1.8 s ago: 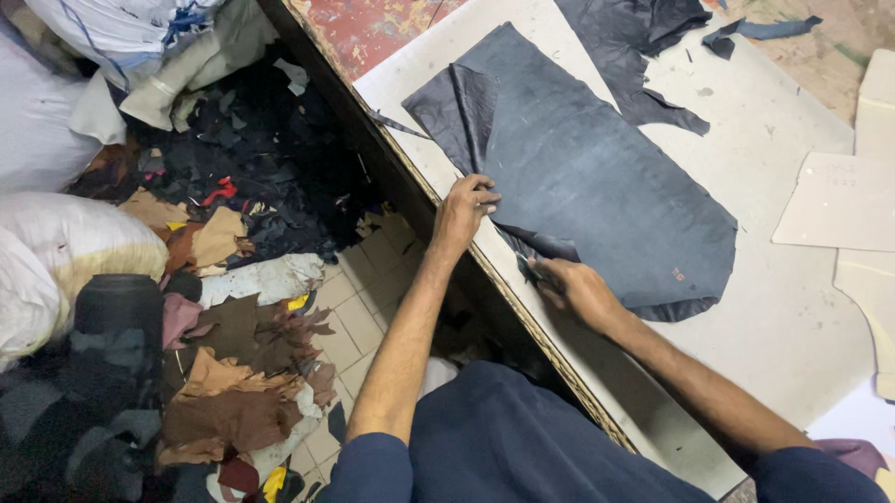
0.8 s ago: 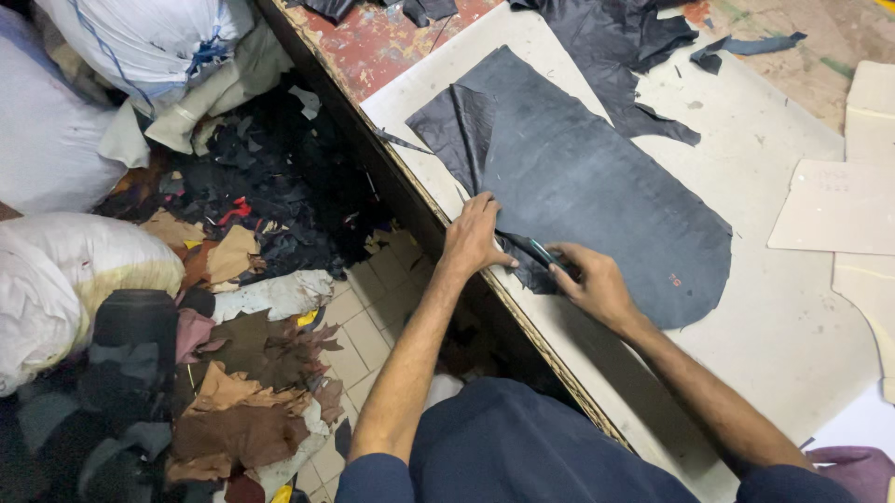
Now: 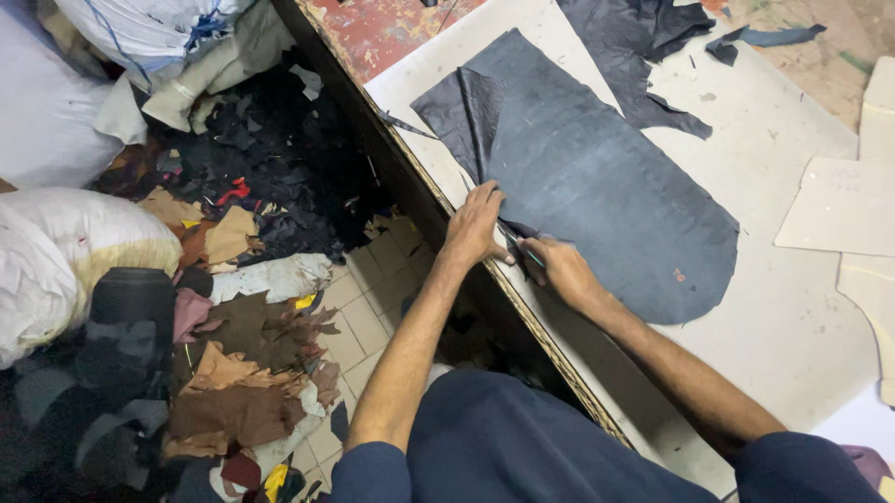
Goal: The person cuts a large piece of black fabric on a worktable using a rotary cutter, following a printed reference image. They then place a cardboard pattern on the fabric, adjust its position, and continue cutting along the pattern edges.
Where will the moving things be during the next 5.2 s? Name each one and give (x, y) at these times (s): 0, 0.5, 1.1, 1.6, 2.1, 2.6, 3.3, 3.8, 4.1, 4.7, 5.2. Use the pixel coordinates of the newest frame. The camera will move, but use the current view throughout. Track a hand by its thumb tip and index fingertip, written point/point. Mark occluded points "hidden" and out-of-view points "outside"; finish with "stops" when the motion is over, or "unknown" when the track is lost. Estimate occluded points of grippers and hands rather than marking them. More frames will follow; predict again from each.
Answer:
dark gray leather sleeve panel: (590, 186) (591, 188) (592, 185) (595, 188) (584, 189) (573, 194) (554, 185) (546, 195) (581, 159) (605, 234) (775, 192)
teal utility knife: (531, 256) (572, 331) (649, 290) (748, 341) stops
left hand: (509, 259)/(502, 196) (507, 260)/(502, 191) (515, 223)/(504, 190) (523, 260)/(499, 194) (471, 158)/(451, 125) (432, 125)/(417, 109) (438, 100)/(434, 96) (425, 103)/(418, 94) (481, 74)/(486, 69) (559, 191)/(551, 150) (855, 123)/(880, 85)
right hand: (533, 259)/(521, 244) (583, 345)/(560, 319) (649, 311)/(660, 291) (578, 278)/(580, 255) (564, 301)/(565, 286) (560, 306)/(563, 293) (557, 322)/(581, 306) (581, 309)/(619, 295) (597, 319)/(642, 314) (634, 417)/(644, 406) (678, 497)/(696, 472)

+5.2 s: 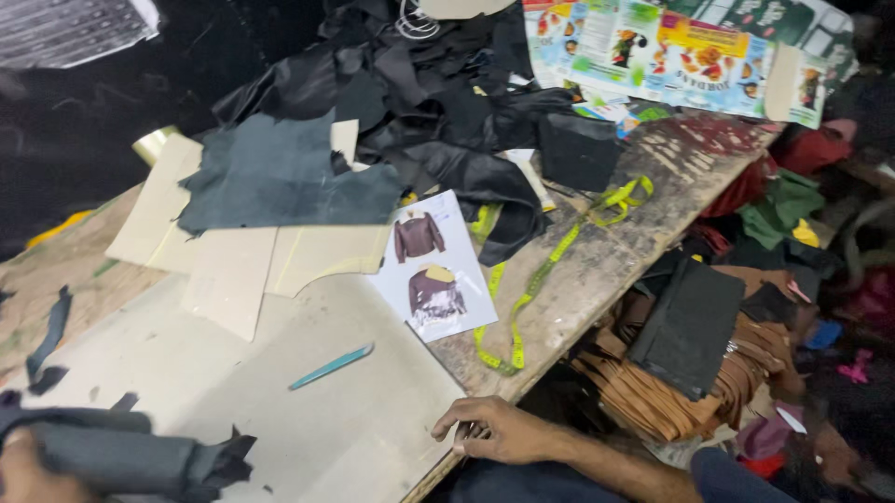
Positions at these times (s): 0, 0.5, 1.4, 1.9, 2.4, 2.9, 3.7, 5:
dark gray leather sleeve panel: (119, 454) (685, 400) (702, 320) stops
teal utility knife: (331, 366) (331, 366) (331, 366) (331, 366) (331, 366) (331, 366) (415, 269) hidden
left hand: (50, 406)/(20, 386) (661, 454)/(674, 426) (528, 477)/(536, 450) unknown
right hand: (456, 449)/(436, 428) (675, 421)/(684, 400) (568, 411)/(570, 395) (525, 338)/(514, 311) (492, 306)/(495, 269) (431, 329)/(406, 317) (435, 290)/(423, 276) outside

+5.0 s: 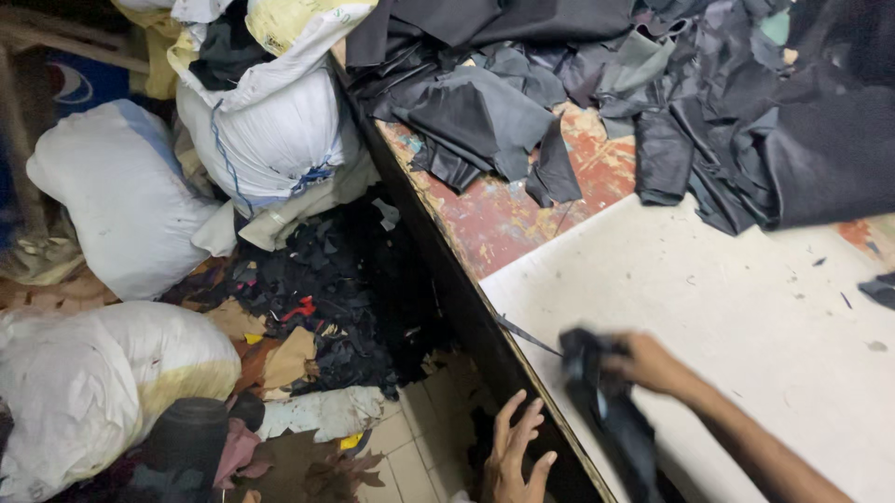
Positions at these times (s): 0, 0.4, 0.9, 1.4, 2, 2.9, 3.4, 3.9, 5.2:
black leather hide with blue-gray underside: outside outside outside outside outside outside (633, 324) (592, 343) (875, 492)
left hand: (545, 454)/(543, 418) (506, 452)/(508, 426) (512, 424)/(507, 393) (624, 447)/(606, 402) (680, 487)/(647, 427) outside (569, 232)/(568, 201) (454, 251)/(437, 237) (693, 223)/(699, 223)
right hand: (598, 351)/(591, 337) (525, 343)/(527, 302) (483, 381)/(492, 338) (818, 498)/(818, 478) outside outside outside/(663, 492) outside outside

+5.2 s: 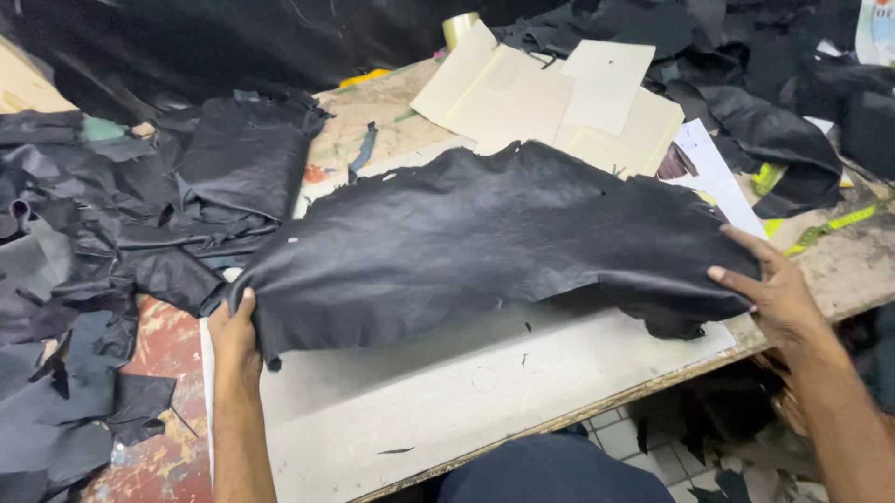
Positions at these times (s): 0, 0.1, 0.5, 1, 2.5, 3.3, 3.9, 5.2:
black leather hide with blue-gray underside: (489, 245) (492, 270) (494, 324) (492, 324) (509, 325) (506, 341) stops
large cardboard pattern with yellow lines: (573, 133) (573, 133) (573, 133) (573, 133) (573, 133) (573, 133) (573, 133) (589, 79)
short cardboard pattern piece with a small hole: (606, 84) (606, 84) (606, 84) (606, 84) (606, 84) (606, 84) (606, 84) (600, 7)
left hand: (250, 288)/(255, 279) (258, 322)/(263, 319) (270, 401)/(244, 402) (379, 332)/(331, 317) (292, 413)/(248, 404) (345, 293)/(328, 260) (334, 281)/(324, 282) (311, 406)/(261, 392)
right hand: (714, 275)/(721, 232) (699, 307)/(698, 271) (686, 359)/(689, 332) (653, 403)/(687, 363) (553, 414)/(540, 348) (569, 250)/(573, 209) (435, 365)/(432, 310) (652, 32)/(660, 21)

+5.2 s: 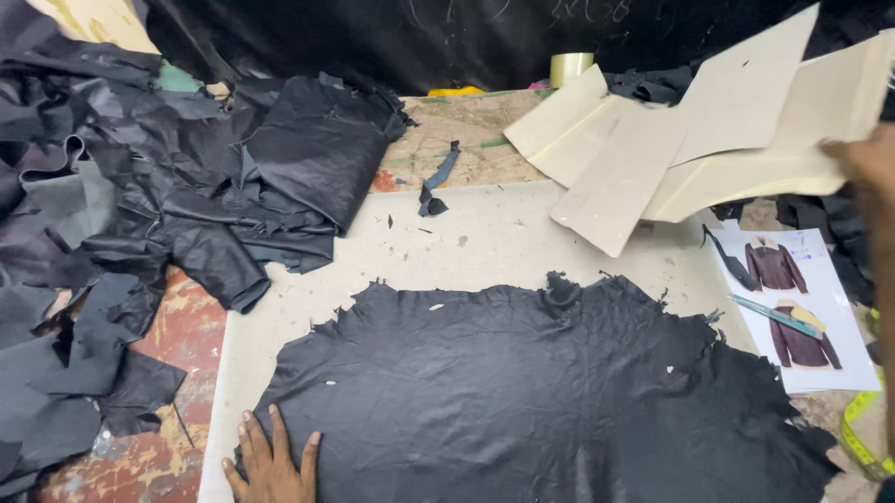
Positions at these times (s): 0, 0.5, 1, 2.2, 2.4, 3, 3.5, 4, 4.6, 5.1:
large cardboard pattern with yellow lines: (713, 161) (666, 200) (613, 244) (470, 394) (474, 399) (496, 419) (438, 297) (384, 258) (446, 413) (433, 413)
long tapered cardboard pattern piece: (622, 170) (622, 196) stops
short cardboard pattern piece with a small hole: (744, 87) (714, 171) stops
left hand: (318, 435)/(269, 405) (315, 434)/(270, 407) (309, 459)/(305, 425) (332, 481)/(314, 472) (329, 484)/(317, 476) (393, 408)/(304, 354) (306, 221)/(307, 200) (274, 301)/(273, 265) (325, 499)/outside (343, 499)/(282, 502)

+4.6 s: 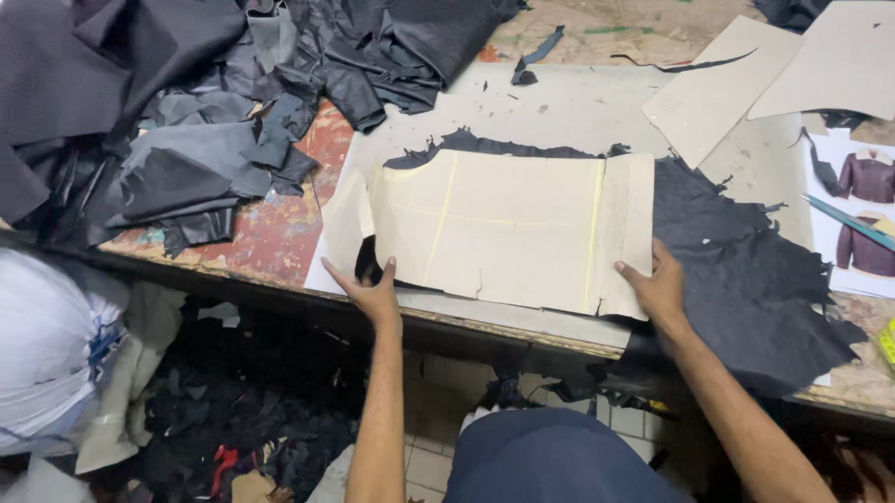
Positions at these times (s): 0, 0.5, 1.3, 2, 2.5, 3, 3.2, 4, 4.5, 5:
large cardboard pattern with yellow lines: (492, 228) (483, 225) (479, 221) (483, 220) (483, 224) (481, 227) (477, 225) (466, 226) (464, 225) (503, 233)
left hand: (394, 258)/(318, 255) (406, 266)/(367, 249) (410, 265)/(382, 242) (409, 267)/(380, 244) (462, 281)/(427, 261) (463, 293)/(430, 265) (460, 294)/(429, 266) (453, 296)/(425, 269) (451, 297)/(424, 269) (484, 308)/(460, 279)
right hand: (616, 261)/(632, 234) (616, 254)/(633, 222) (600, 255)/(614, 220) (604, 260)/(616, 229) (604, 260)/(616, 230) (605, 266)/(617, 235) (604, 266)/(617, 236) (600, 264)/(613, 233) (604, 263)/(614, 236) (647, 295)/(677, 258)

